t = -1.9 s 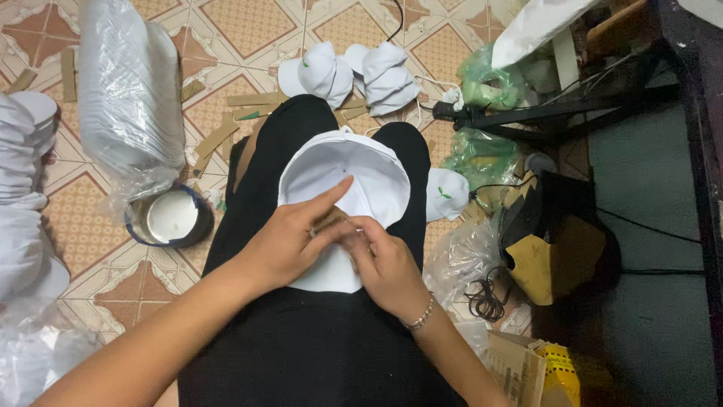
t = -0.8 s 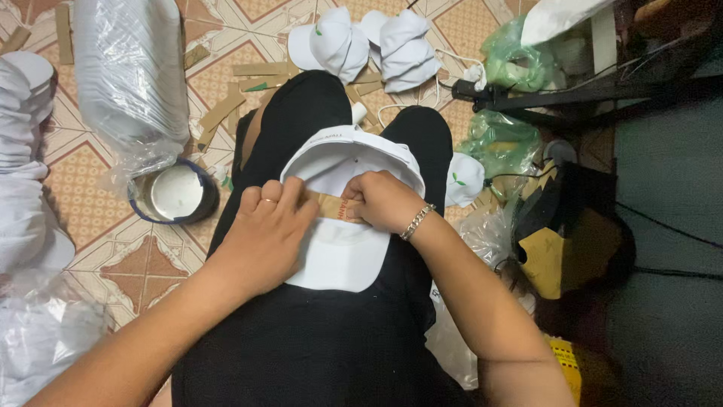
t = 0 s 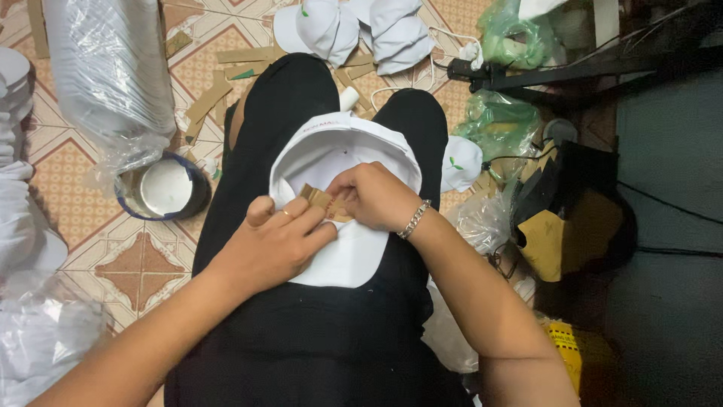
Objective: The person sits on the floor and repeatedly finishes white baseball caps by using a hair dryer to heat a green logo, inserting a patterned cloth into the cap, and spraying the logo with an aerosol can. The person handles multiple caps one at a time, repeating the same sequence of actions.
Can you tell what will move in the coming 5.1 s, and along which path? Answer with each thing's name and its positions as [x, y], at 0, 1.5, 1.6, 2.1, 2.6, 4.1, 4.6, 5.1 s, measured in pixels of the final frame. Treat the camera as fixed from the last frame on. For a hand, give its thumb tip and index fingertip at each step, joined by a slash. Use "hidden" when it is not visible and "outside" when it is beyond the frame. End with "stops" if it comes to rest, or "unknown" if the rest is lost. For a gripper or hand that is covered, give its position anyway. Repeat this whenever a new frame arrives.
white cap with green sprout logo: [342, 194] [341, 191] [342, 201] [329, 215] [334, 220] [321, 266] [346, 292] [372, 279]
brown cardboard strip: [331, 207] [340, 211] [338, 207] [329, 220] [338, 221] hidden hidden hidden
left hand: [316, 233]/[327, 230] [293, 201]/[267, 152] [293, 208]/[272, 159] [279, 199]/[300, 155] [286, 230]/[312, 200] [242, 204]/[295, 192] [257, 181]/[312, 191] [278, 162]/[339, 181]
right hand: [345, 202]/[329, 193] [370, 224]/[412, 196] [374, 215]/[420, 185] [383, 206]/[361, 185] [407, 220]/[370, 207] [424, 251]/[439, 191] [428, 245]/[404, 213] [461, 206]/[403, 185]

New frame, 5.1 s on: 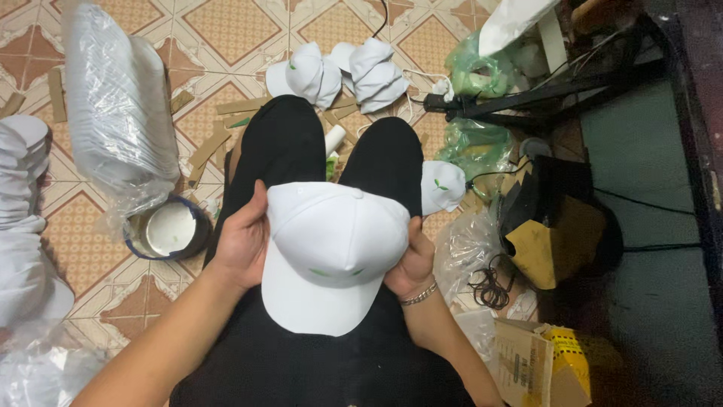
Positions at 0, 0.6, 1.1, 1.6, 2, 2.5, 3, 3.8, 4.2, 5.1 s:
white cap with green sprout logo: [333, 253] [343, 205] [327, 140] [337, 85] [244, 47] [270, 67] [283, 74] stops
white cap with green sprout logo: [442, 187] [442, 187] [442, 187] [442, 187] [442, 187] [442, 187] [442, 187] [442, 187] [424, 168] [409, 189]
left hand: [260, 183]/[313, 195] [230, 199]/[305, 191] [248, 183]/[287, 190] [246, 62]/[256, 63] [219, 37]/[224, 38] [231, 52]/[238, 53] [233, 50]/[238, 48] [233, 41]/[228, 36] [289, 50]/[289, 46] [303, 87]/[302, 85]
right hand: [424, 210]/[373, 200] [420, 191]/[375, 171] [416, 188]/[378, 180] [405, 133]/[388, 126] [284, 76]/[274, 73] [296, 84]/[292, 89] [300, 90]/[304, 95] [407, 175]/[416, 179] [412, 214]/[418, 221] [433, 213]/[445, 213]

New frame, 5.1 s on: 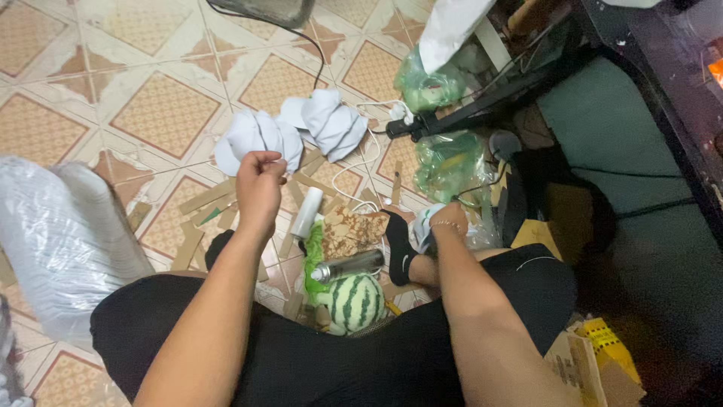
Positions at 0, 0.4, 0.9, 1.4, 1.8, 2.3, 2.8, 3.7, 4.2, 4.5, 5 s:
white cap with green sprout logo: [427, 227] [398, 143] [362, 315] [352, 324] [281, 211] [235, 163] [224, 137] [356, 374] [350, 368] [260, 291] [225, 188]
green striped watermelon plush: [355, 302] [355, 302] [355, 302] [355, 302] [355, 302] [355, 299] [313, 289] [378, 329] [370, 294] [293, 234] [244, 175]
left hand: [282, 161]/[278, 156] [358, 232]/[327, 189] [337, 335]/[324, 307] [304, 331]/[288, 313] [222, 227]/[197, 200] [201, 183]/[161, 168] [175, 157]/[166, 160] [307, 366]/[295, 344] [298, 365]/[289, 344] [201, 315]/[180, 293] [194, 205]/[179, 203]
right hand: [439, 216]/[450, 212] [427, 209]/[467, 175] [354, 286]/[367, 240] [383, 254]/[378, 232] [365, 188]/[379, 162] [351, 299]/[337, 295] [333, 298]/[310, 260] [394, 332]/[385, 286] [329, 337]/[318, 303] [397, 183]/[391, 155] [335, 227]/[350, 201]

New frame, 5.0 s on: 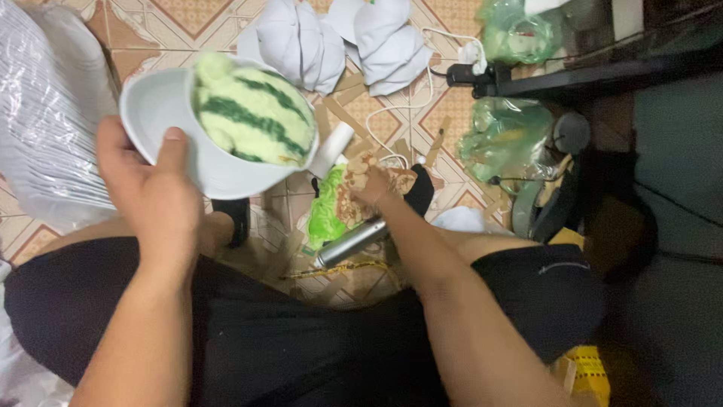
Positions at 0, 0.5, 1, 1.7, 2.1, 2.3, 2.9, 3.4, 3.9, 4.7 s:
white cap with green sprout logo: [220, 128] [244, 122] [314, 279] outside outside outside [310, 391] [311, 391] [312, 380] [313, 372]
green striped watermelon plush: [254, 113] [268, 110] [375, 302] [337, 345] [321, 363] [353, 342] [340, 323] [345, 343] [357, 324] [370, 350]
bundle of green and brown patterned cloths: [352, 198] [350, 190] [607, 287] [373, 395] [360, 380] outside [380, 362] outside outside [342, 369]
left hand: [177, 136]/[157, 126] [198, 123]/[182, 103] [249, 289]/[233, 253] [283, 406]/[273, 350] outside/[263, 400] outside/[255, 395] outside [278, 402]/[282, 338] [274, 390]/[271, 338] outside/[285, 335]
right hand: [348, 191]/[372, 167] [372, 162]/[377, 160] [710, 254]/[632, 194] [328, 366]/[316, 335] [307, 364]/[307, 358] outside/[304, 383] [311, 358]/[310, 339] [327, 374]/[320, 340] [333, 382]/[342, 347] [301, 350]/[294, 351]

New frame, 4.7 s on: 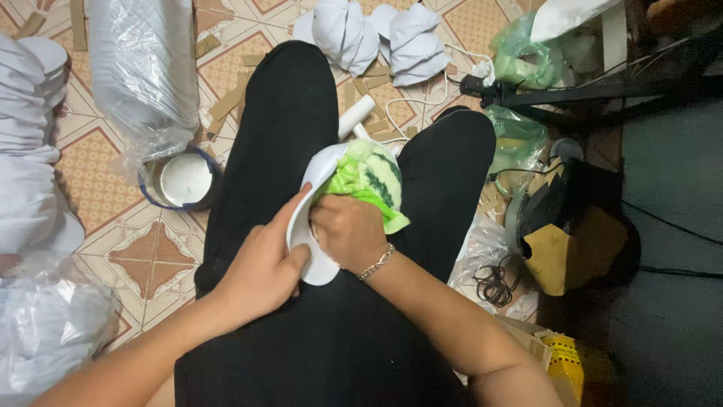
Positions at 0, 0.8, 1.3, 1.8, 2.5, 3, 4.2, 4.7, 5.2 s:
white cap with green sprout logo: [328, 213] [329, 213] [365, 201] [357, 198] [363, 236] [369, 190] [340, 222] [359, 174] [353, 180]
green striped watermelon plush: [375, 176] [377, 185] [401, 162] [399, 159] [374, 214] [357, 251] [340, 220] [365, 253] [378, 240]
bundle of green and brown patterned cloths: [352, 194] [340, 194] hidden hidden hidden [360, 215] [417, 191] [381, 187] [343, 184]
left hand: [305, 254]/[312, 185] [308, 260]/[315, 198] [356, 271]/[373, 189] [342, 274]/[362, 196] [320, 257]/[335, 215] [313, 215]/[311, 144] [423, 163]/[413, 156] [417, 204]/[438, 194] [375, 215]/[388, 196]
right hand: [316, 222]/[311, 220] [323, 240]/[318, 241] [359, 229]/[369, 216] [337, 227]/[338, 200] [370, 229]/[408, 191] [384, 220]/[413, 190] [356, 201]/[361, 206] [410, 191]/[420, 158] [403, 190]/[401, 173]

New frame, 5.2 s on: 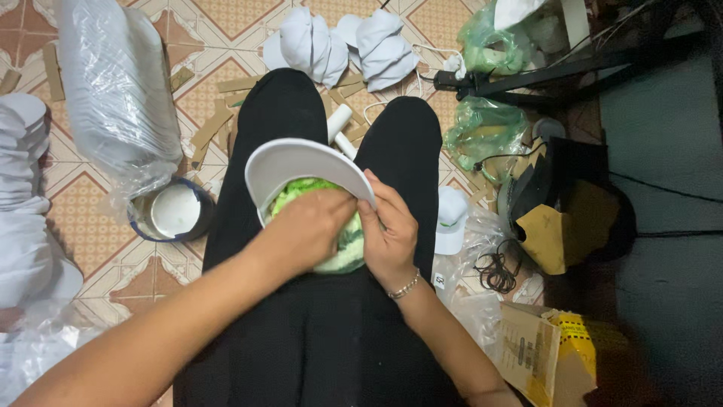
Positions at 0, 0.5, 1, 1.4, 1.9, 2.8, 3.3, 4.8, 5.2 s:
white cap with green sprout logo: [311, 192] [319, 243] [288, 78] [272, 42] [263, 16] outside [326, 1] [325, 4] [329, 8]
bundle of green and brown patterned cloths: [303, 197] hidden hidden hidden hidden [359, 23] [355, 46] [356, 57] [361, 53]
white handheld steamer / dryer: [339, 125] [339, 125] [339, 125] [335, 153] [335, 159] [463, 59] [444, 65] [440, 67] [434, 72]
left hand: [340, 224]/[352, 202] [280, 305]/[305, 252] [298, 162]/[309, 149] [273, 70]/[277, 54] [264, 85]/[257, 55] [251, 2]/outside outside [260, 2]/outside [263, 12]/outside
right hand: [362, 196]/[358, 179] [351, 257]/[371, 258] [385, 150]/[400, 115] [343, 170]/[351, 167] [338, 174]/[345, 163] [440, 57]/[441, 63] [426, 66]/[425, 68] [419, 70]/[418, 79] [411, 77]/[410, 89]

